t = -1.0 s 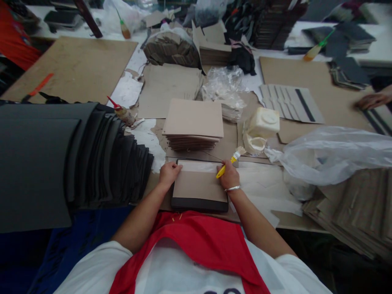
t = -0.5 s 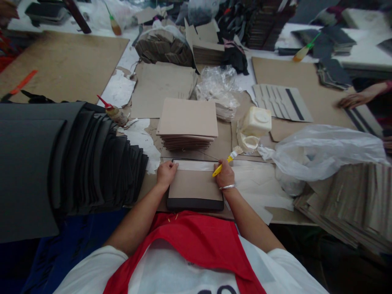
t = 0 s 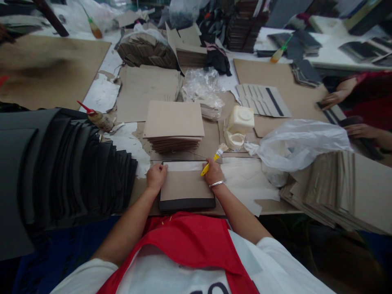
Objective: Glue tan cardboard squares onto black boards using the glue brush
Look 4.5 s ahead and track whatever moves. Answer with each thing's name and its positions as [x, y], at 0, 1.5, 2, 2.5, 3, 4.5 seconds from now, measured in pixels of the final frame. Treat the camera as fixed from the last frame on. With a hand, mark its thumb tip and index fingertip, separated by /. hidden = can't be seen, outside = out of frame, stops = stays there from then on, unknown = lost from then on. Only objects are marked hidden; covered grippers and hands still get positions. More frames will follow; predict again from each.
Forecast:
yellow-handled glue brush: [212, 162] [195, 179] [200, 173] [213, 182] [200, 186] [189, 202]
black board sheet: [12, 188] [12, 188] [12, 188] [12, 188] outside [181, 192]
left hand: [166, 165]/[164, 171] [154, 204]/[155, 194] unknown
right hand: [205, 164]/[205, 161] [192, 185]/[185, 180] [197, 182]/[194, 174] [206, 186]/[204, 179] [187, 193]/[187, 184] [205, 190]/[191, 197]

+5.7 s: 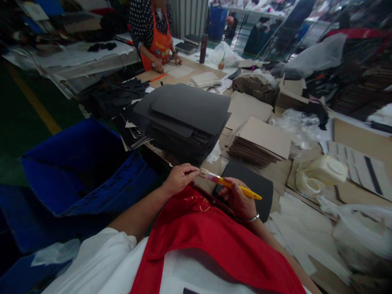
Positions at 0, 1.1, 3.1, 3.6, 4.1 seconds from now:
yellow-handled glue brush: [228, 184] [234, 182] [340, 196] [353, 208] [373, 216]
left hand: [198, 172]/[200, 174] [218, 181]/[220, 179] unknown
right hand: [232, 182]/[224, 180] [250, 177]/[240, 181] [333, 196]/[332, 195] [344, 202]/[340, 202] [361, 205]/[358, 206]

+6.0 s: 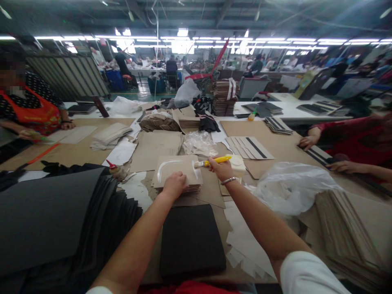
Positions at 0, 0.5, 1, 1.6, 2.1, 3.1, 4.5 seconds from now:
yellow-handled glue brush: [213, 162] [207, 156] [204, 175] [232, 198] [232, 233] [220, 226] [217, 222]
tan cardboard square: [178, 171] [178, 171] [176, 158] [187, 177] [193, 235] [188, 231] [187, 230]
left hand: [187, 187]/[184, 182] [187, 187]/[185, 182] [178, 167]/[178, 167] [174, 203]/[170, 199] [164, 247]/[164, 251] [163, 236]/[163, 244] [163, 237]/[161, 244]
right hand: [208, 159]/[209, 162] [201, 155]/[203, 157] [199, 175]/[198, 173] [220, 194]/[225, 192] [221, 234]/[225, 230] [211, 226]/[213, 224] [210, 227]/[211, 223]

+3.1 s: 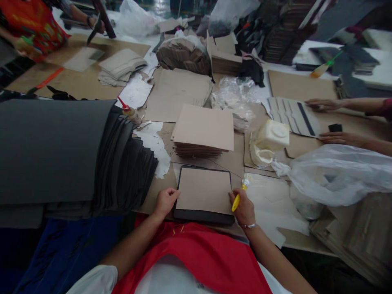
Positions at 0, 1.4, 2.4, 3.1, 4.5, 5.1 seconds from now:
yellow-handled glue brush: [240, 195] [236, 191] [233, 187] [205, 173] [267, 217] [270, 211]
left hand: [179, 190]/[178, 196] [179, 191]/[177, 196] [196, 195]/[202, 192] [206, 203]/[206, 190] [212, 209]/[211, 192] [251, 212]/[250, 196]
right hand: [230, 193]/[232, 191] [228, 193]/[229, 190] [229, 194]/[226, 187] [200, 170]/[200, 172] [260, 216]/[256, 212] [262, 209]/[258, 205]

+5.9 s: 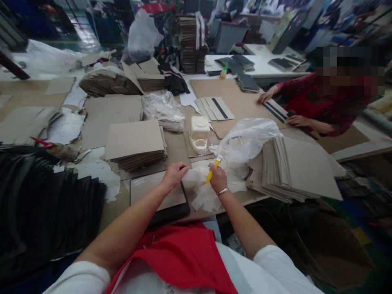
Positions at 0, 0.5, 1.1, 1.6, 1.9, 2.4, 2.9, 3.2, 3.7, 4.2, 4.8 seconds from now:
yellow-handled glue brush: [214, 168] [201, 170] [202, 170] [176, 171] [174, 163] [175, 163] [172, 170] [183, 176] [145, 185] [76, 201] [28, 194]
white paper strip: [197, 174] [187, 181] [167, 199] [140, 184] [140, 176] [141, 176] [147, 180] stops
left hand: [188, 167]/[189, 170] [188, 173]/[186, 176] [172, 193]/[174, 197] [134, 188]/[134, 190] [133, 181]/[132, 188] [133, 181]/[131, 189] [150, 187]/[148, 175] [131, 207]/[129, 194] outside outside outside
right hand: [211, 170]/[207, 167] [193, 174]/[195, 171] [190, 176]/[193, 171] [168, 177]/[171, 174] [166, 170]/[169, 166] [167, 169]/[170, 165] [166, 175]/[165, 171] [175, 179]/[174, 173] [132, 199]/[132, 191] [53, 219]/[56, 213] outside/[22, 202]

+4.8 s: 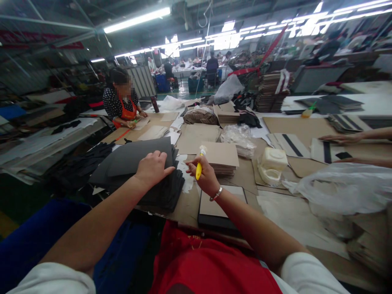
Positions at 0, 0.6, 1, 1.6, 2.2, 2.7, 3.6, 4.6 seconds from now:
yellow-handled glue brush: [200, 163] [239, 190] [253, 208] [253, 205] [271, 190] [212, 147] [249, 158] [248, 145]
black board sheet: [141, 158] [195, 184] [223, 204] stops
left hand: [173, 167]/[163, 160] [212, 236]/[211, 234] [203, 203]/[198, 198] [208, 202]/[200, 197] [209, 190]/[204, 178] [228, 173]/[227, 162] [225, 166]/[223, 163] [226, 166]/[224, 162]
right hand: [190, 166]/[193, 166] [229, 191]/[231, 190] [246, 208]/[246, 206] [244, 207]/[247, 204] [262, 188]/[265, 184] [209, 142]/[211, 147] [247, 153]/[247, 157] [247, 143]/[249, 147]

